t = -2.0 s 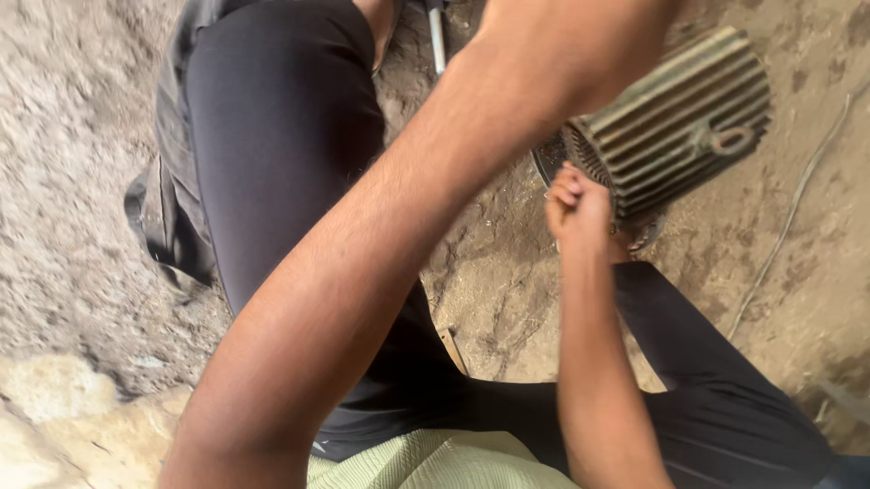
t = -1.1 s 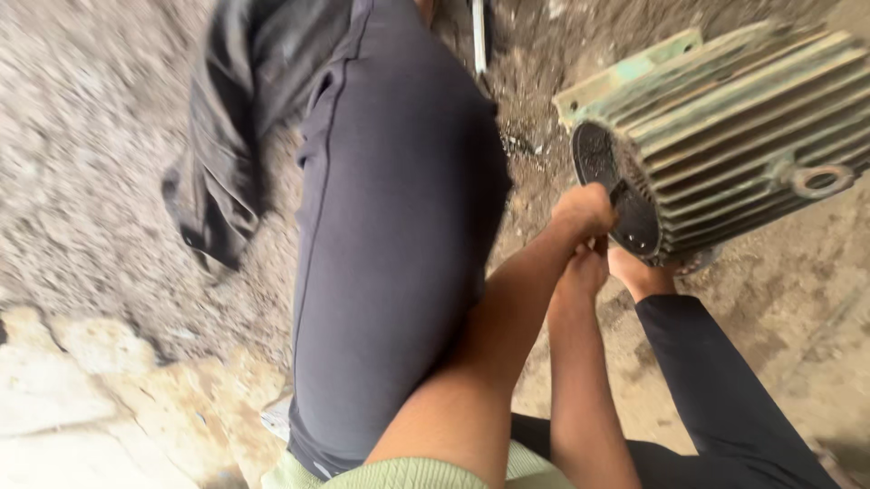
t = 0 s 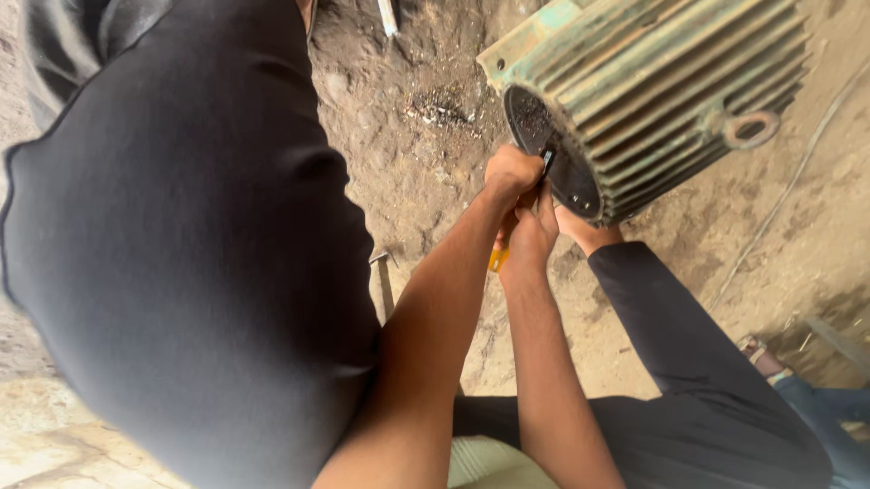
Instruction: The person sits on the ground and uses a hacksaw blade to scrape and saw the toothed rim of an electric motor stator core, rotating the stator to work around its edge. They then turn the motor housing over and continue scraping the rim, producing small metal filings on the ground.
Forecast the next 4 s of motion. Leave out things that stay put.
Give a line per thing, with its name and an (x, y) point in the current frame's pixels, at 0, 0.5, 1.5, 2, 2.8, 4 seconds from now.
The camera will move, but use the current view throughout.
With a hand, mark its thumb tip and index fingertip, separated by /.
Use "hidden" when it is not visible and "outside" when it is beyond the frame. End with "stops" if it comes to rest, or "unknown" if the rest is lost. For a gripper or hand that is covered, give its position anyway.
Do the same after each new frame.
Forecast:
hacksaw blade with yellow handle: (530, 194) (528, 205) (522, 191) (532, 206) (526, 190) (574, 179)
left hand: (549, 156)/(532, 164) (546, 185)/(527, 179) (541, 173)/(527, 175) (541, 188)/(529, 177) (529, 169)/(523, 162) (507, 191)/(507, 187)
right hand: (517, 199)/(533, 169) (518, 212)/(528, 188) (510, 208)/(523, 176) (524, 224)/(540, 194) (512, 204)/(517, 177) (568, 208)/(575, 167)

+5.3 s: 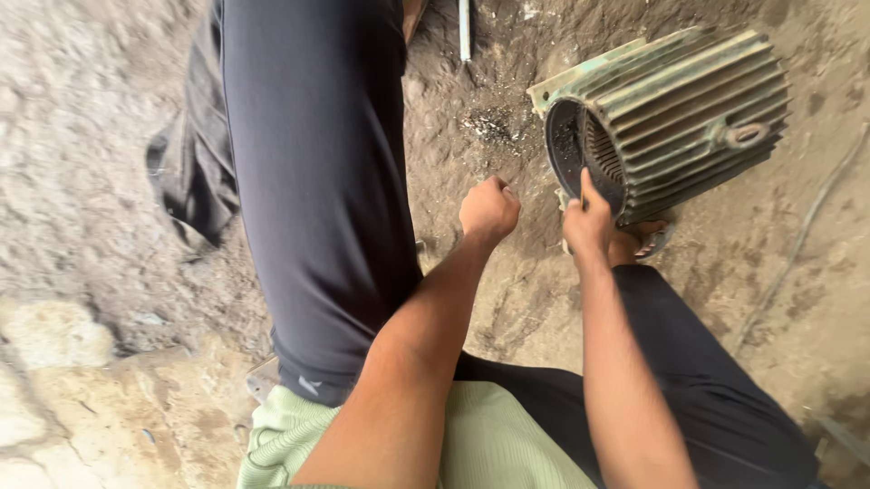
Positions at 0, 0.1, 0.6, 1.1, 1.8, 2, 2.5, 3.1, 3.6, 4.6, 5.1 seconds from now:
hacksaw blade with yellow handle: (583, 186) (579, 177) (591, 173) (574, 181) (579, 183) (578, 186) (584, 188) (562, 198) (574, 199) (582, 193) (583, 194)
left hand: (509, 188)/(505, 188) (501, 189)/(496, 190) (500, 198)/(498, 196) (505, 194)/(501, 192) (509, 199)/(505, 192) (511, 202)/(508, 199) (521, 201)/(516, 199) stops
right hand: (573, 194)/(587, 158) (570, 183)/(581, 142) (579, 191)/(596, 154) (571, 199)/(580, 160) (578, 205)/(583, 171) (579, 204)/(584, 170) (581, 215)/(586, 182) (560, 219)/(566, 186) (570, 219)/(579, 187) (579, 213)/(585, 184) (579, 212)/(588, 184)

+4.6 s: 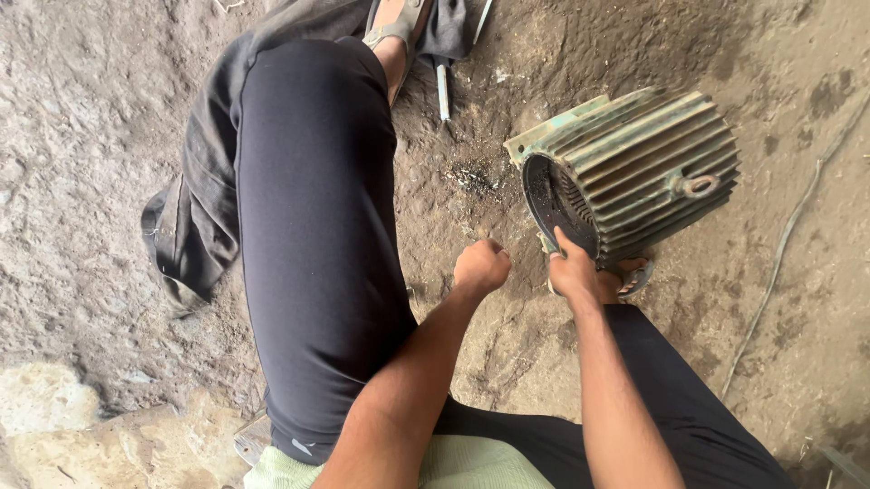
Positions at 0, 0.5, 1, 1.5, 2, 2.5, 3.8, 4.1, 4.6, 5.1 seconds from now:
hacksaw blade with yellow handle: (559, 238) (561, 238) (560, 233) (563, 245) (552, 241) (520, 256) (493, 214) (485, 230) (492, 234) (513, 235)
white insulation strip: (442, 92) (442, 92) (442, 92) (442, 92) (442, 92) (442, 92) (442, 92) (439, 88) (446, 106) (501, 181)
left hand: (503, 254)/(500, 252) (504, 253)/(500, 251) (506, 254)/(501, 253) (510, 256)/(511, 254) (507, 257)/(506, 253) (490, 246)/(488, 246) (448, 159)/(441, 162) (447, 105)/(423, 111) (439, 133)/(426, 126) (469, 197)/(469, 187)
right hand: (557, 257)/(561, 229) (558, 255)/(565, 228) (559, 259)/(563, 225) (561, 262)/(564, 231) (547, 260)/(560, 231) (522, 274)/(525, 246) (486, 236)/(499, 213) (479, 248)/(489, 228) (503, 250)/(496, 234) (523, 254)/(511, 227)

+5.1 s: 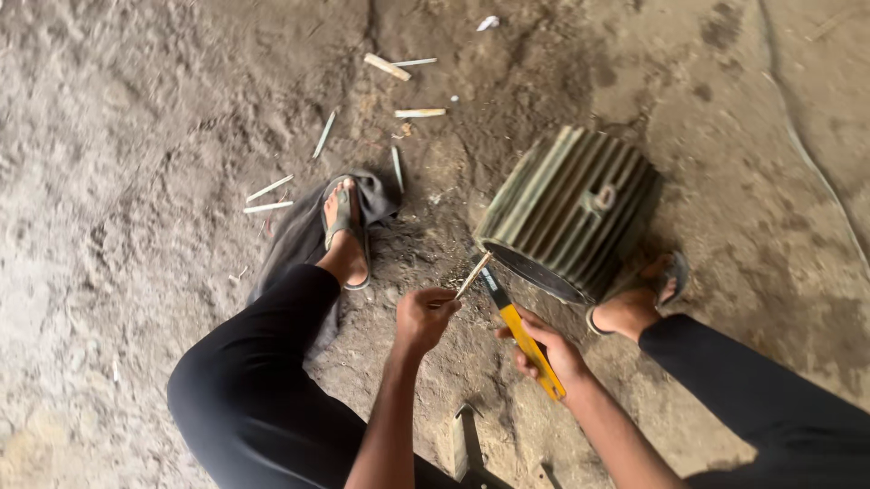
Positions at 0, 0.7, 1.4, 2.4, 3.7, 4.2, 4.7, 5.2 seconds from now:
hacksaw blade with yellow handle: (510, 312) (515, 323) (531, 343) (509, 327) (529, 344) (516, 336) (508, 335) (512, 341)
white insulation strip: (470, 278) (478, 274) (471, 268) (483, 275) (460, 259) (481, 271) (494, 280) (480, 265)
left hand: (458, 304)/(455, 294) (459, 294)/(459, 288) (451, 285)/(454, 282) (459, 288)/(463, 288) (445, 281)/(443, 279) (457, 287)/(457, 283) (471, 292)/(469, 289) (455, 280)/(454, 281)
right hand: (525, 325)/(507, 305) (537, 334)/(513, 313) (558, 358)/(533, 335) (524, 341)/(512, 312) (527, 353)/(526, 338) (531, 340)/(506, 336) (523, 339)/(508, 340) (529, 348)/(505, 342)

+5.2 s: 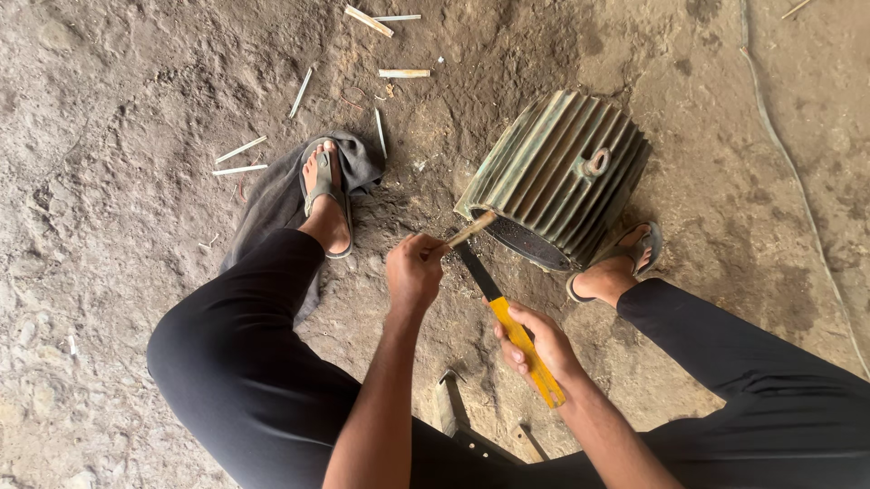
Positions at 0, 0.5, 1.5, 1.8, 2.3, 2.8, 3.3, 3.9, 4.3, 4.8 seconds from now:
hacksaw blade with yellow handle: (499, 306) (504, 316) (489, 292) (492, 302) (496, 292) (493, 289) (491, 297) (523, 307) (515, 279) (505, 268)
white insulation strip: (468, 231) (446, 215) (477, 220) (457, 209) (484, 215) (495, 218) (477, 203) (446, 194) (464, 212) (488, 217)
left hand: (441, 247)/(440, 248) (427, 232)/(426, 231) (449, 237)/(450, 235) (431, 226)/(430, 228) (453, 237)/(456, 236) (460, 241)/(463, 237) (440, 228)/(445, 229) (424, 223)/(426, 219) (443, 238)/(441, 236) (453, 240)/(456, 238)
right hand: (516, 312)/(492, 306) (523, 321)/(502, 324) (505, 298)/(485, 298) (509, 308)/(491, 311) (511, 298)/(492, 299) (507, 294)/(489, 298) (508, 302)/(488, 304) (537, 309)/(519, 331) (534, 295)/(512, 282) (521, 280)/(504, 270)

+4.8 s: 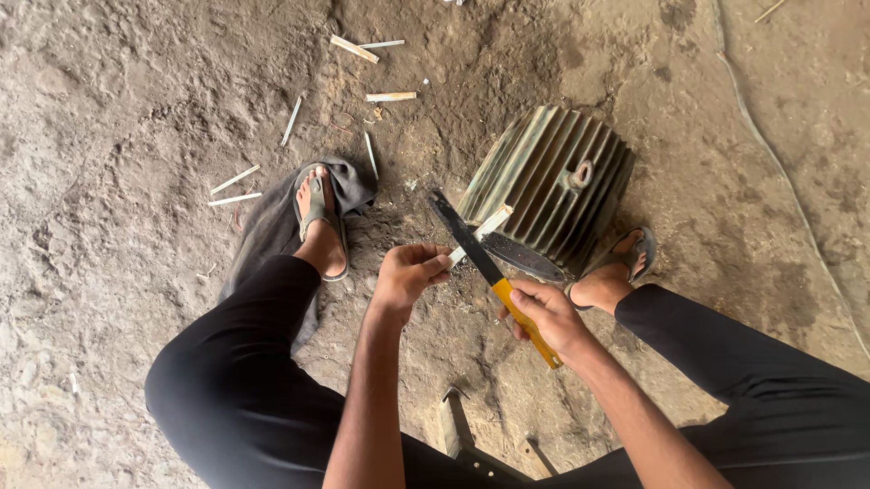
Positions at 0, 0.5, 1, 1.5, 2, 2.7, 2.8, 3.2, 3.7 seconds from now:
hacksaw blade with yellow handle: (499, 283) (510, 296) (549, 313) (524, 265) (534, 287) (546, 295) (552, 293) (556, 290) (540, 316)
white insulation strip: (478, 234) (466, 227) (458, 227) (485, 246) (468, 240) (447, 235) (448, 232) (450, 222) (413, 270)
left hand: (446, 258)/(449, 256) (434, 253)/(440, 253) (426, 249)/(427, 245) (452, 264)/(458, 261) (438, 258)/(445, 254) (416, 256)/(424, 251) (417, 253)/(425, 251) (421, 248)/(428, 243) (403, 287)/(403, 279)
right hand: (516, 294)/(498, 284) (529, 310)/(512, 299) (564, 327)/(548, 322) (536, 280)/(522, 278) (548, 301)/(534, 296) (555, 302)/(532, 306) (564, 295)/(530, 302) (573, 286)/(521, 291) (545, 316)/(522, 326)

